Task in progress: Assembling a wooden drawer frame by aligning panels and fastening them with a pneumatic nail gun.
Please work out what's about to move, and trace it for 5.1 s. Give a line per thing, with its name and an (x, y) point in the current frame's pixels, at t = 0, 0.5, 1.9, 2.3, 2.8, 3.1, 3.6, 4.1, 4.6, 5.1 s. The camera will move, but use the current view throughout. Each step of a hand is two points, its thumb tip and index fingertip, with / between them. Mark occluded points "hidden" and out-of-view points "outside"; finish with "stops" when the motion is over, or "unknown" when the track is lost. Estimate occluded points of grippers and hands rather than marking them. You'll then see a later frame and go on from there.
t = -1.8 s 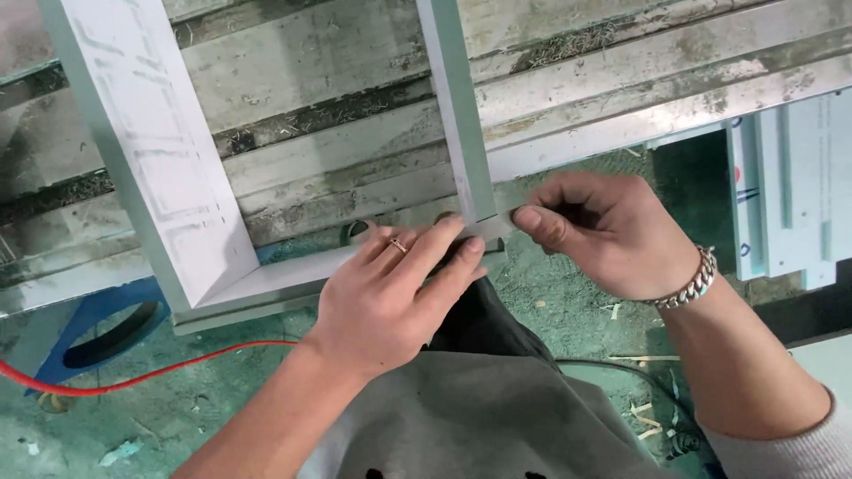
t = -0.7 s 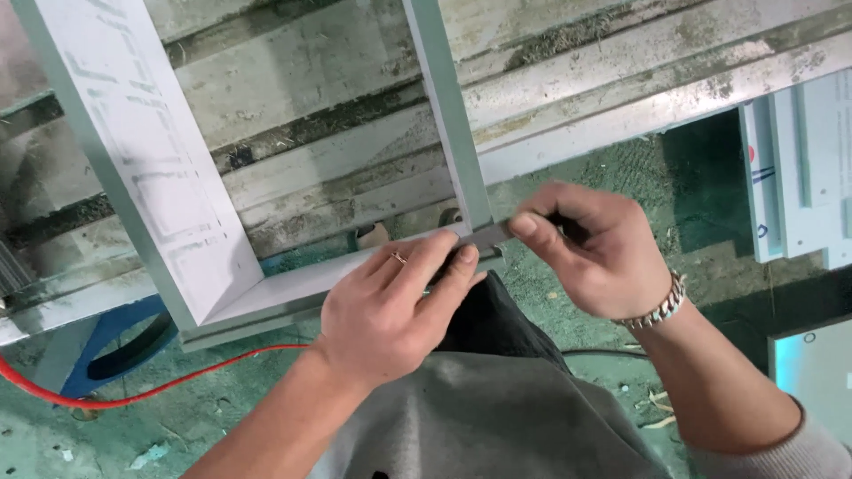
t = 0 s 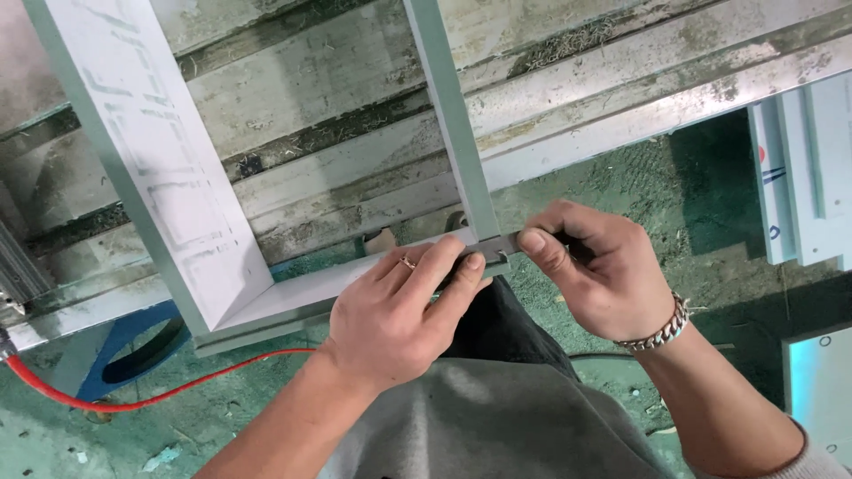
grey and white drawer frame: (269, 100) (267, 99) (216, 165) (229, 159) (222, 149) (182, 146) (258, 26) (314, 78) (336, 84) (196, 95)
thin metal blade: (495, 246) (493, 258) (195, 318) (199, 317) (203, 324) (121, 270) outside outside (131, 202) (229, 337)
left hand: (479, 276)/(473, 259) (470, 283)/(479, 270) (160, 312)/(168, 323) (161, 315)/(168, 322) (178, 329)/(183, 338) (83, 303)/(119, 308) outside outside (99, 261)/(132, 256) (163, 344)/(182, 352)
right hand: (525, 241)/(525, 254) (535, 239)/(543, 279) (214, 342)/(196, 306) (227, 336)/(204, 307) (221, 331)/(201, 312) (223, 354)/(175, 261) (171, 152)/(190, 135) (452, 192)/(419, 175) (504, 170)/(478, 119) (285, 303)/(257, 228)

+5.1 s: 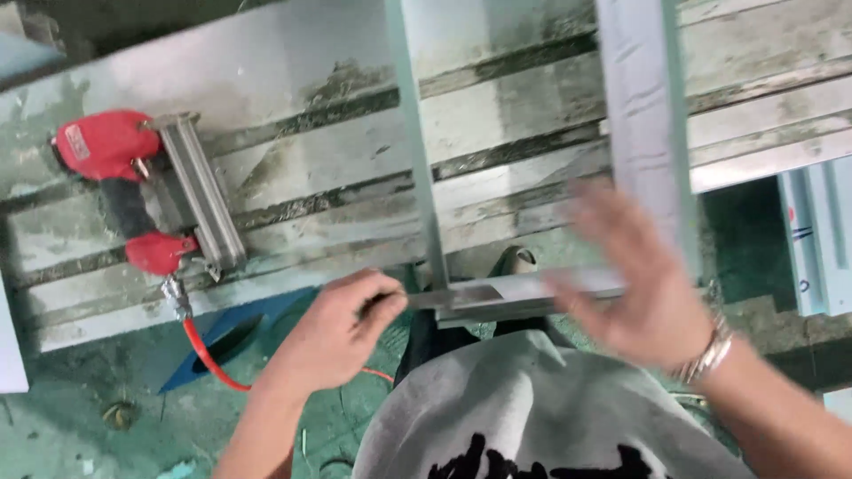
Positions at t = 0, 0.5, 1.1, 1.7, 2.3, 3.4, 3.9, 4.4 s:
grey and white drawer frame: (539, 106) (536, 161) (534, 168) (538, 144) (540, 136) (550, 126) (550, 126) (560, 125)
thin metal blade: (450, 298) (447, 305) (446, 307) (448, 306) (444, 309) (296, 209) (692, 342) (697, 257)
left hand: (401, 298)/(406, 308) (420, 298)/(412, 313) (424, 305)/(423, 311) (426, 308)/(423, 313) (423, 313)/(421, 318) (283, 262)/(296, 275) (642, 345)/(634, 349) (692, 291)/(700, 268)
right hand: (550, 261)/(563, 198) (464, 321)/(458, 292) (454, 319)/(457, 295) (467, 307)/(456, 293) (465, 312)/(456, 295) (547, 293)/(577, 244) (737, 342)/(722, 332) (725, 261)/(707, 269)

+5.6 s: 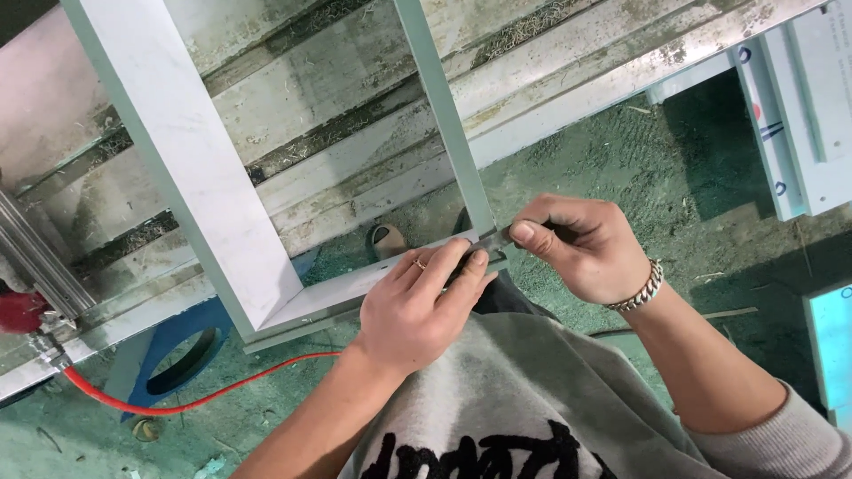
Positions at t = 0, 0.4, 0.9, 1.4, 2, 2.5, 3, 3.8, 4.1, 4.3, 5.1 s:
grey and white drawer frame: (286, 120) (285, 119) (280, 112) (275, 99) (280, 46) (280, 46) (280, 46) (280, 46) (280, 46) hidden hidden
thin metal blade: (490, 241) (493, 242) (505, 247) (564, 11) (544, 28) stops
white panel with label: outside outside outside outside outside outside outside outside outside (192, 49) (284, 63)
left hand: (482, 274)/(483, 257) (481, 274)/(483, 257) (490, 281)/(486, 252) (493, 283)/(498, 256) (163, 344)/(159, 328) outside outside outside outside (159, 374)/(157, 379) (228, 323)/(259, 295)
right hand: (514, 221)/(508, 242) (515, 226)/(509, 246) (535, 228)/(531, 255) (595, 55)/(577, 68) (577, 87)/(572, 137) (288, 179)/(301, 216) (208, 248)/(229, 286) (43, 258)/(76, 272) (208, 164)/(235, 105) (445, 198)/(456, 103) (457, 170)/(448, 115)

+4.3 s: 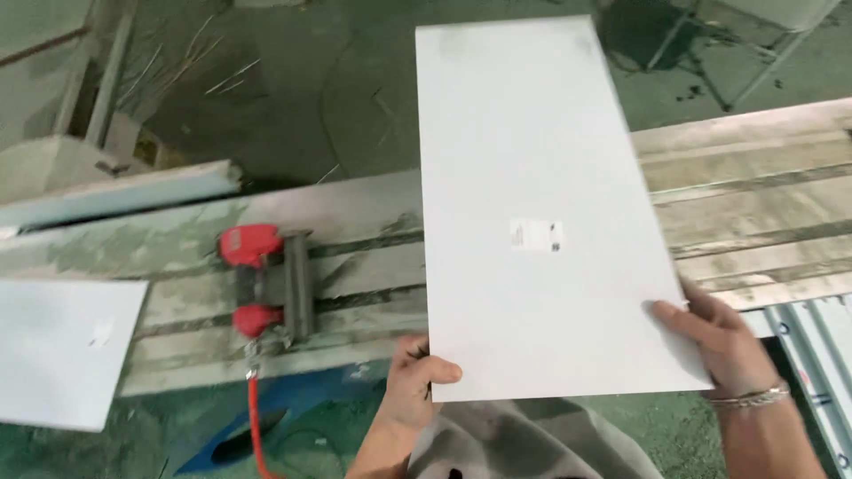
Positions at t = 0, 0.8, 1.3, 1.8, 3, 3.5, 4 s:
white panel with label: (539, 213) (538, 230) (538, 219) (534, 229) (533, 227) (534, 222) (528, 215)
left hand: (455, 360)/(443, 367) (480, 352)/(487, 346) (463, 381)/(436, 351) (475, 396)/(450, 359) (469, 377)/(458, 361) (459, 382)/(445, 367) (262, 300)/(249, 305)
right hand: (653, 310)/(651, 270) (646, 304)/(631, 278) (660, 374)/(670, 333) (642, 385)/(656, 338) (640, 375)/(660, 344) (646, 369)/(667, 355) (677, 344)/(686, 320)

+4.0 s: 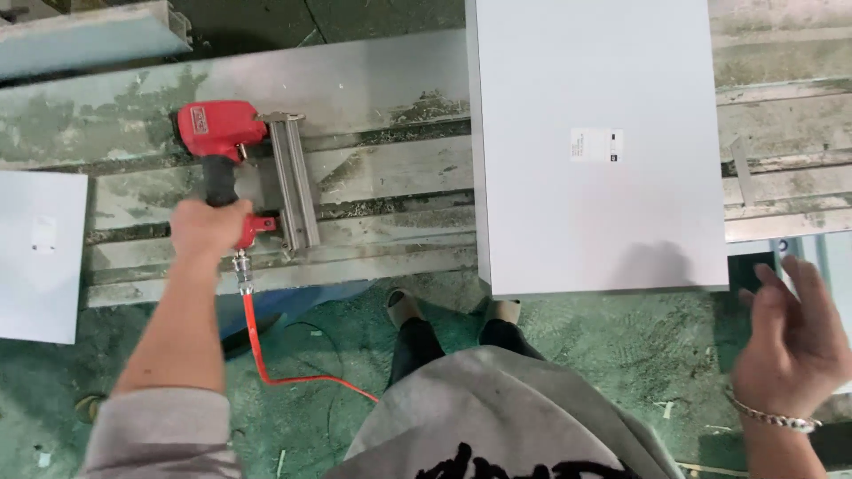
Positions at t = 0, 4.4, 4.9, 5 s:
red pneumatic nail gun: (240, 173) hidden (725, 140) (744, 169)
left hand: (246, 207)/(230, 214) (529, 248)/(508, 203) (691, 238)/(694, 228) (696, 257)/(702, 232)

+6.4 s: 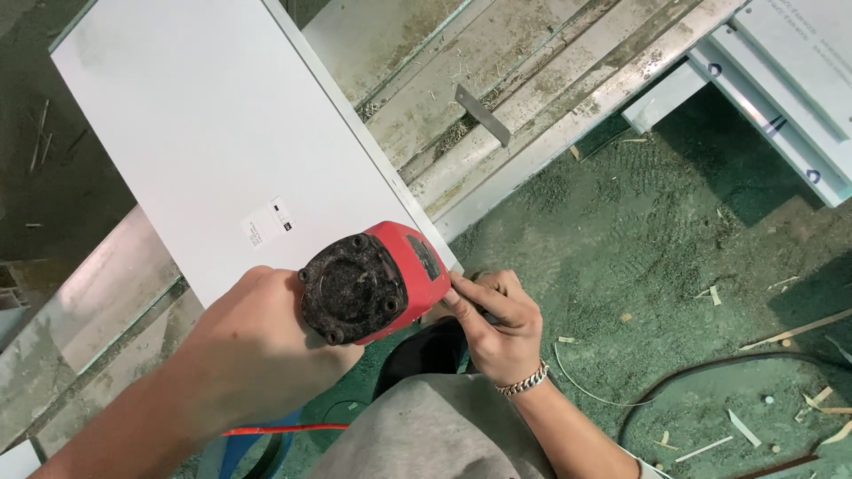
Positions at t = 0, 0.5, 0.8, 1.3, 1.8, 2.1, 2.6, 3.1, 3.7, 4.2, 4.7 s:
grey and white drawer frame: hidden hidden hidden hidden hidden hidden hidden hidden (254, 173) (185, 35) (287, 104)
white panel with label: (242, 166) (242, 166) (239, 165) (240, 165) (244, 167) (241, 181) (261, 186) (279, 180) (282, 169) (229, 25) (334, 88)
red pneumatic nail gun: (370, 283) (364, 285) (342, 281) (360, 280) (280, 290) (164, 341) (36, 362) (134, 356) (131, 368) stops
left hand: (337, 345)/(291, 331) (334, 349)/(286, 339) (328, 349)/(277, 345) (333, 348)/(290, 341) (274, 370)/(208, 357) (208, 388)/(187, 374) (81, 391)/(60, 415) (187, 355)/(160, 356) (121, 186)/(134, 196) (67, 161)/(123, 164) (295, 184)/(306, 169)
right hand: (449, 296)/(455, 277) (446, 296)/(452, 276) (447, 295)/(451, 278) (447, 293)/(450, 277) (434, 276)/(444, 254) (444, 262)/(444, 260) (440, 264)/(446, 259) (421, 209)/(443, 216) (273, 73)/(325, 74) outside outside

